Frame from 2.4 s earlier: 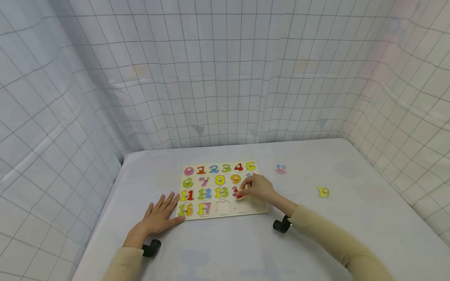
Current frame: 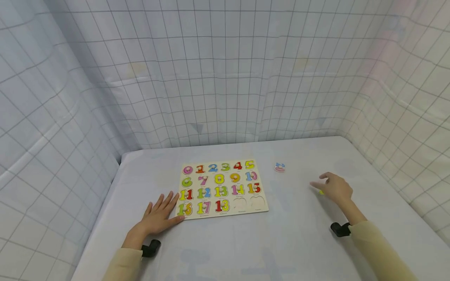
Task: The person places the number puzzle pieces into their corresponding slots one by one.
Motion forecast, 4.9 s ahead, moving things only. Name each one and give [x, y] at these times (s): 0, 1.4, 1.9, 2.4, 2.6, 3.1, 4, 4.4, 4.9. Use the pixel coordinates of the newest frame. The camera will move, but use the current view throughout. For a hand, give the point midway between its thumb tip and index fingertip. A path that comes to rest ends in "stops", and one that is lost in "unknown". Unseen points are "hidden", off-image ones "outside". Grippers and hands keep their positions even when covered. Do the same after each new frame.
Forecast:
yellow and green number 19 puzzle piece: [321, 192] [317, 188] [275, 188] [243, 203] stops
right hand: [307, 181] [310, 188] [268, 188] [236, 201] [233, 203] [232, 205] [253, 177] [273, 169] [273, 169]

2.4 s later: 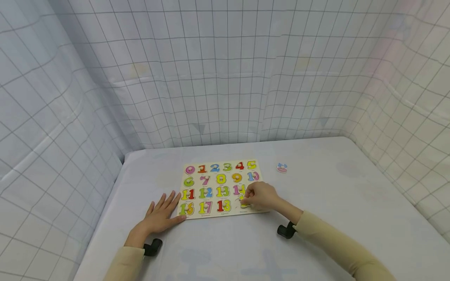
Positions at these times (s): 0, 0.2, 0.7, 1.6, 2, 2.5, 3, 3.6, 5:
blue and pink number 20 puzzle piece: [282, 167] [282, 167] [282, 167] [282, 167] [282, 167] [282, 168] [280, 167] [267, 177] hidden
right hand: [238, 201] [234, 203] [233, 205] [255, 178] [275, 169] [276, 170] [274, 170] [262, 179] unknown

